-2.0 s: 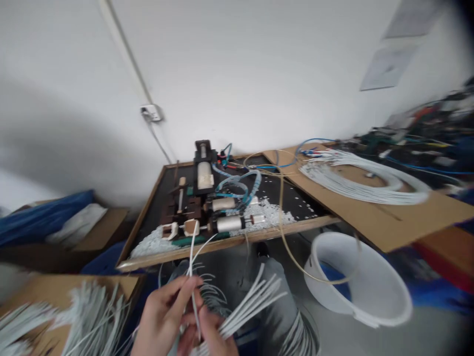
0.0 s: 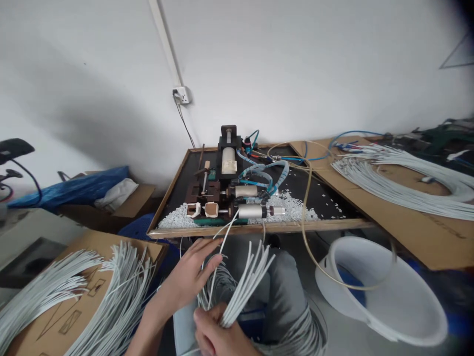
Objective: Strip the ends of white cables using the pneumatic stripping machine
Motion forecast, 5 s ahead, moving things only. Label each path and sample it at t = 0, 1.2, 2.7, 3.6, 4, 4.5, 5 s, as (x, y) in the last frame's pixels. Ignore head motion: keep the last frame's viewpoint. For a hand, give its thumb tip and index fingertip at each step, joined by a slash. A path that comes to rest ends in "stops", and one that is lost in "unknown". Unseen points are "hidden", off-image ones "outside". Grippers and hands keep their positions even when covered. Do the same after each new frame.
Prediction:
bundle of white cables: (236, 305) (246, 302) (242, 325) (234, 312) (240, 311) (242, 322) (242, 322)
single white cable: hidden hidden hidden (228, 278) (205, 263) (205, 237) (205, 233)
left hand: (220, 258)/(226, 243) (200, 226)/(203, 227) (210, 250)/(209, 237) (228, 289)/(228, 305) (207, 259)/(210, 263) (206, 222)/(210, 231) (204, 217)/(210, 226)
right hand: (198, 306)/(212, 346) (233, 274)/(211, 281) (210, 301)/(200, 351) (188, 321)/(203, 330) (214, 288)/(197, 289) (239, 286)/(219, 278) (237, 285)/(214, 282)

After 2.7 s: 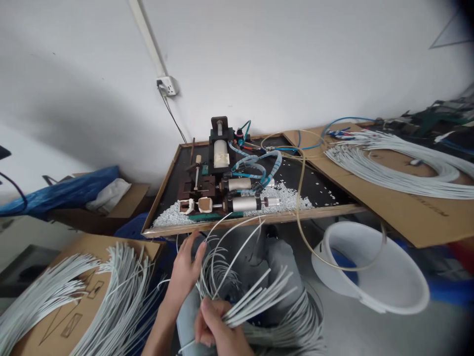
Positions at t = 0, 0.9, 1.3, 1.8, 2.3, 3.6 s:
bundle of white cables: (238, 313) (231, 302) (236, 301) (239, 310) stops
single white cable: hidden (224, 270) (199, 258) (199, 232) (199, 229) hidden
left hand: (205, 244)/(203, 231) (224, 281)/(224, 296) (201, 254)/(204, 258) (199, 217)/(204, 225) (197, 212)/(203, 221) (210, 249)/(213, 238)
right hand: (206, 295)/(199, 342) (185, 316)/(201, 322) (209, 282)/(193, 284) (235, 277)/(215, 271) (233, 276)/(211, 275) (201, 296)/(205, 342)

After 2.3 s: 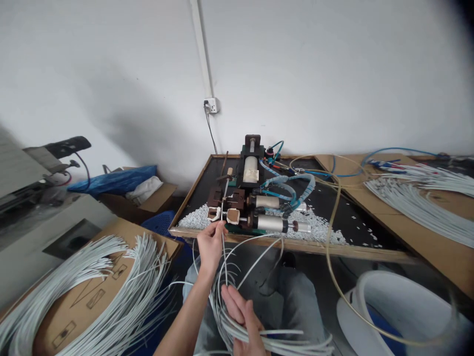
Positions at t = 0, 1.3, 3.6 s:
bundle of white cables: (256, 338) (259, 339) (258, 313)
left hand: (224, 221)/(228, 230) (232, 261)/(236, 251) (218, 294)/(217, 297)
right hand: (253, 297)/(228, 289) (220, 307)/outside (241, 303)/(227, 312)

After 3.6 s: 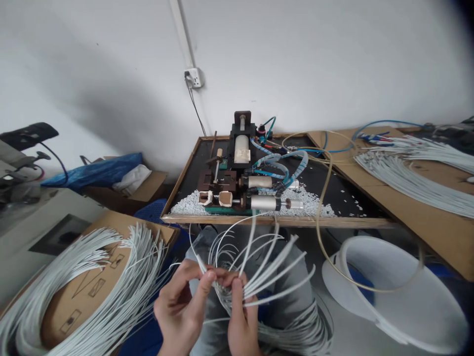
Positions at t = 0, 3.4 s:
bundle of white cables: (253, 287) (254, 299)
left hand: (213, 274)/(212, 278) (213, 233)/(218, 220)

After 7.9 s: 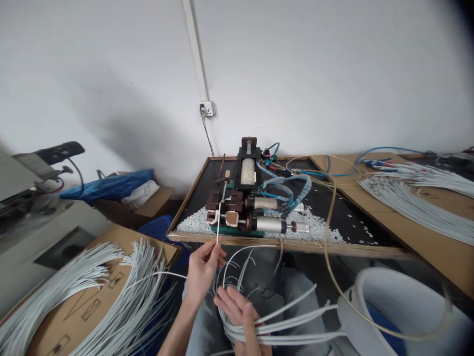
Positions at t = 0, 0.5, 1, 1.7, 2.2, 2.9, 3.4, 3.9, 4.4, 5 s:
bundle of white cables: (263, 331) (260, 334) (260, 333) (242, 340) (199, 348) (216, 325) outside outside (229, 273) (239, 286)
single white cable: (217, 244) (217, 241) (217, 241) (193, 264) hidden hidden hidden hidden hidden hidden
left hand: (221, 244)/(223, 239) (221, 242)/(223, 239) (222, 241)/(223, 239) (191, 276)/(193, 272) (208, 353)/outside (192, 277)/(194, 308) unknown
right hand: (251, 302)/(230, 291) (250, 304)/(229, 293) (250, 303)/(228, 293) (219, 314)/(199, 354) outside (240, 325)/(236, 344) outside outside (232, 258)/(216, 262) (253, 271)/(235, 280)

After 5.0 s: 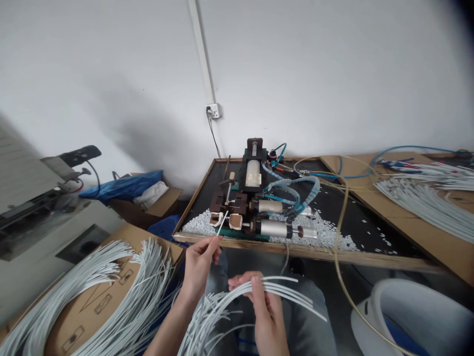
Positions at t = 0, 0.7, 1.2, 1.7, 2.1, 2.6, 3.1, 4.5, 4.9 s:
bundle of white cables: (241, 291) (244, 295) (247, 296) (248, 299) (239, 299) (234, 300) (232, 299) (236, 295) (227, 297)
single white cable: hidden hidden hidden hidden hidden (232, 266) (209, 243) (211, 258) hidden
left hand: (221, 237)/(222, 245) (225, 231)/(228, 239) (223, 229)/(225, 240) (223, 234)/(225, 238) (213, 276)/(216, 266) (225, 275)/(230, 250) (214, 243)/(216, 250) (211, 266)/(215, 251) (239, 291)/(247, 294)
right hand: (255, 277)/(236, 285) (263, 282)/(246, 291) (267, 284)/(249, 292) (269, 282)/(252, 291) (248, 282)/(230, 288) (255, 279)/(238, 268) (257, 280)/(238, 271) (250, 281)/(234, 268) (249, 280)/(234, 264)

